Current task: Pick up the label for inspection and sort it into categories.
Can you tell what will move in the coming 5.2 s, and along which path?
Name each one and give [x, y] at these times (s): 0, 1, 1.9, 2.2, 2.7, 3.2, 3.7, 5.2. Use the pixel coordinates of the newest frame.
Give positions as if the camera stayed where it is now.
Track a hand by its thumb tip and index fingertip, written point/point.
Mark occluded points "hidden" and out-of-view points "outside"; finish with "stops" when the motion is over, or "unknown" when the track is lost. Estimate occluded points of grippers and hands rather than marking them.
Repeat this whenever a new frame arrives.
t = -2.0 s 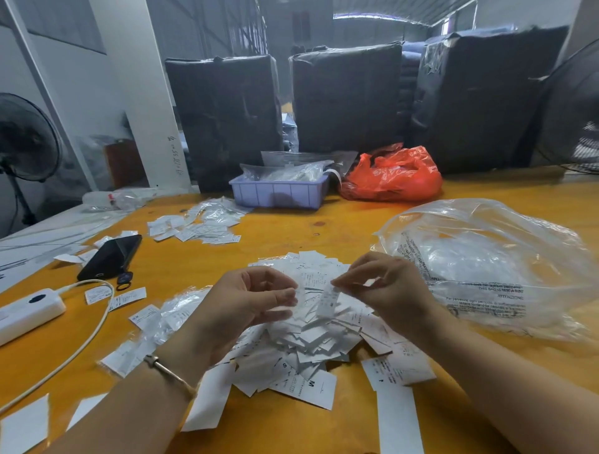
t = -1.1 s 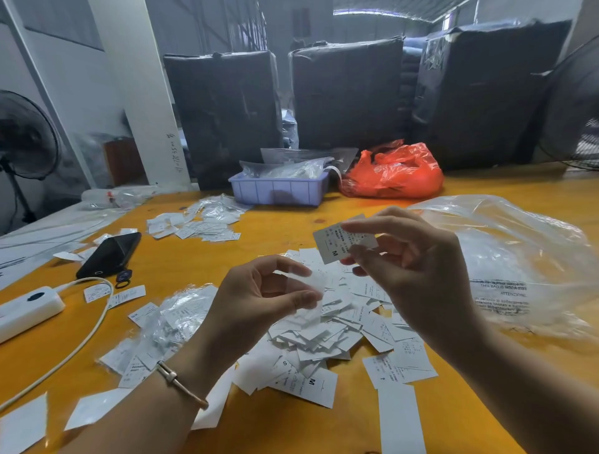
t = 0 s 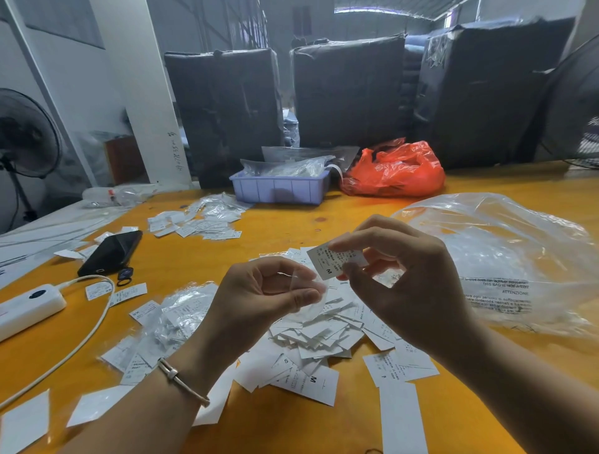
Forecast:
white printed label: [336, 256] [324, 286] [302, 307] hidden hidden hidden hidden hidden
small clear plastic sleeve: [310, 289] [316, 298] [303, 305] [221, 305] hidden hidden hidden hidden
left hand: [319, 298]/[315, 278] [321, 298]/[321, 290] [310, 284]/[312, 290] [228, 272]/[225, 284] [221, 293]/[211, 281] [280, 280]/[280, 278] [287, 288]/[286, 287] [302, 286]/[303, 289]
right hand: [343, 264]/[330, 246] [343, 272]/[336, 258] [334, 285]/[328, 277] [397, 247]/[389, 249] [435, 261]/[445, 258] [446, 259]/[446, 258] [436, 246]/[444, 252] [352, 267]/[348, 258]

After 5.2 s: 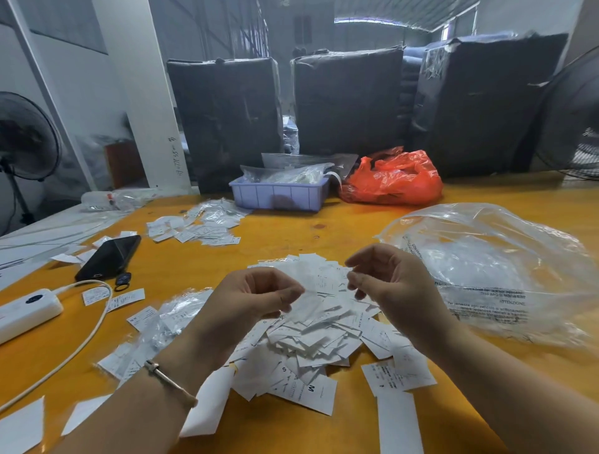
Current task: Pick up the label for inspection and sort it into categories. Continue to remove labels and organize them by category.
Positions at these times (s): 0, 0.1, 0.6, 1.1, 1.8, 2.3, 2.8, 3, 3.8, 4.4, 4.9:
white printed label: hidden hidden hidden hidden [331, 286] [341, 267] [328, 292] [351, 252] [337, 267] [340, 275] [339, 286]
small clear plastic sleeve: [306, 283] [286, 279] [281, 277] [279, 277] [279, 288] [299, 284] [307, 292] [312, 294] [317, 303] [314, 307] [314, 308]
left hand: [301, 294]/[302, 297] [294, 285]/[288, 288] [283, 288]/[280, 262] [287, 293]/[287, 290] [297, 295]/[284, 299] [314, 304]/[295, 300] [318, 299]/[314, 306] [314, 303]/[312, 304] [317, 314]/[318, 304] [323, 306]/[321, 310] [319, 307]/[321, 314]
right hand: [350, 275]/[347, 267] [354, 281]/[350, 269] [302, 326]/[292, 291] [309, 299]/[305, 288] [338, 290]/[324, 268] [348, 269]/[330, 269] [318, 293]/[317, 296] [352, 263]/[340, 243] [333, 273]/[344, 207] [350, 275]/[338, 230] [349, 284]/[331, 270]

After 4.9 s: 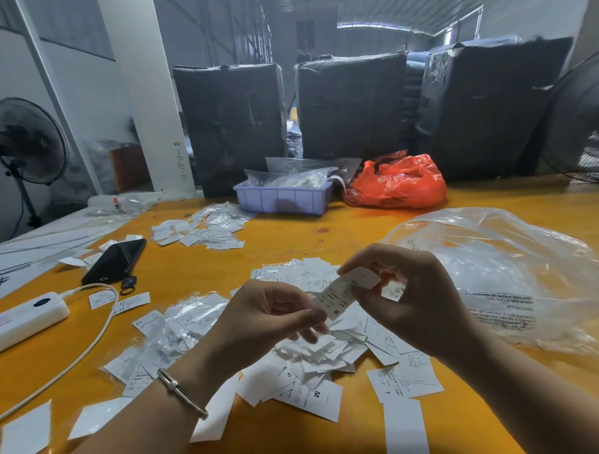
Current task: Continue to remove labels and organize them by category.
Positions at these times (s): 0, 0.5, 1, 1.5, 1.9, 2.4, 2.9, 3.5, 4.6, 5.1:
white printed label: [344, 291] [336, 303] [335, 309] [316, 297] [302, 326] [298, 340] [301, 329] [324, 316] [312, 314] hidden
small clear plastic sleeve: [320, 314] [320, 314] [321, 316] [311, 304] [302, 327] [298, 339] [301, 327] [324, 316] [312, 314] [219, 313]
left hand: [324, 313]/[326, 319] [329, 324]/[330, 322] [324, 329]/[325, 304] [324, 318]/[323, 295] [324, 314]/[321, 292] [323, 311]/[322, 290] [315, 302]/[316, 298] [313, 297]/[318, 281] [299, 289]/[304, 289] [214, 297]/[215, 303]
right hand: [354, 289]/[337, 275] [351, 306]/[338, 303] [348, 309]/[335, 305] [337, 289]/[336, 273] [318, 304]/[310, 296] [323, 308]/[309, 307] [303, 330]/[313, 332] [326, 297]/[323, 307] [336, 277]/[335, 295] [434, 262]/[427, 255]

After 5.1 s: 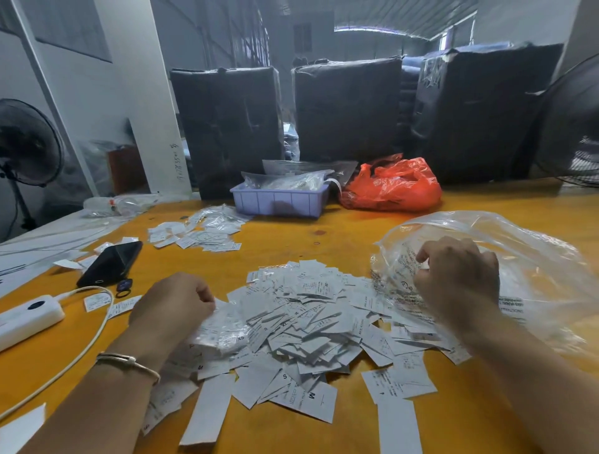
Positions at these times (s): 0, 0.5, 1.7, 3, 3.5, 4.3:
small clear plastic sleeve: hidden hidden [363, 279] [299, 285] [283, 286] [289, 292]
left hand: [211, 300]/[211, 306] [242, 285]/[239, 278] [310, 299]/[306, 278] [292, 289]/[287, 293] [285, 285]/[285, 285] [296, 303]/[293, 295]
right hand: [428, 264]/[421, 258] [441, 277]/[435, 271] [369, 264]/[365, 267] [442, 271]/[452, 251] [325, 319]/[322, 296] [359, 273]/[365, 274]

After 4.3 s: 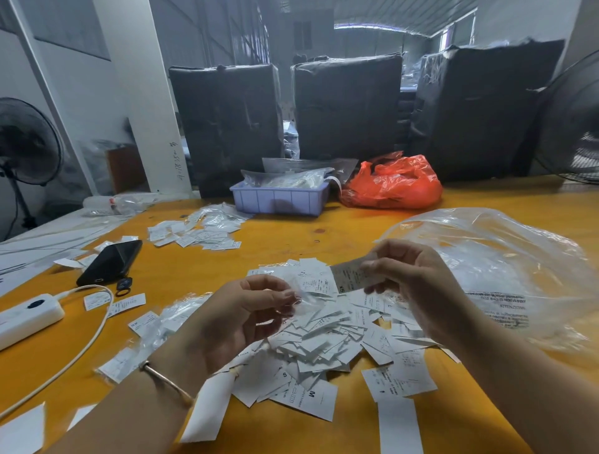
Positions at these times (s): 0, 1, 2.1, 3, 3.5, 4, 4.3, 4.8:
white printed label: [356, 274] [325, 286] [337, 274] [319, 310] [308, 325] [235, 317] hidden hidden
small clear plastic sleeve: [288, 290] [312, 301] [321, 314] [316, 316] [308, 323] [236, 315] [226, 321] hidden
left hand: [296, 301]/[292, 293] [321, 306]/[312, 304] [316, 309]/[317, 304] [318, 307]/[321, 305] [311, 299]/[315, 307] [244, 283]/[245, 291] [222, 304]/[219, 309] [229, 289]/[219, 273]
right hand: [359, 271]/[365, 272] [325, 289]/[322, 293] [342, 278]/[340, 259] [331, 291]/[321, 284] [328, 303]/[320, 275] [377, 265]/[370, 262] [427, 267]/[429, 254] [450, 269]/[444, 266]

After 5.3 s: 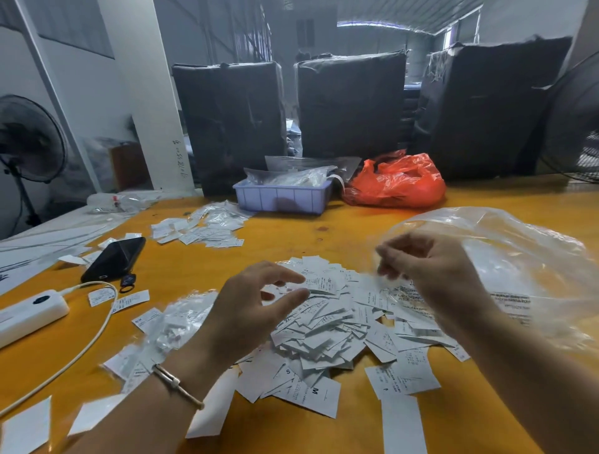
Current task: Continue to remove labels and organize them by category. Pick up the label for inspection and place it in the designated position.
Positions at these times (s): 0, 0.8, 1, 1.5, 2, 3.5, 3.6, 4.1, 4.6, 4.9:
white printed label: hidden hidden hidden hidden hidden [338, 276] [342, 279] [348, 267] [365, 261] [338, 257]
small clear plastic sleeve: [378, 271] [319, 297] [295, 292] [286, 277] [278, 286] [296, 289] [298, 289] [303, 288] [310, 287] [310, 288]
left hand: [311, 290]/[308, 275] [316, 322]/[318, 303] [289, 290]/[294, 291] [286, 278]/[283, 278] [293, 297]/[294, 281] [303, 299]/[303, 293] [304, 295]/[302, 291] [314, 301]/[305, 274] [314, 293]/[310, 291] [312, 296]/[310, 291]
right hand: [378, 250]/[375, 254] [338, 287]/[330, 276] [324, 313]/[314, 278] [324, 294]/[318, 263] [323, 299]/[317, 263] [354, 272]/[340, 268] [347, 273]/[342, 265] [355, 270]/[353, 227] [357, 263]/[361, 259] [352, 259]/[345, 264]

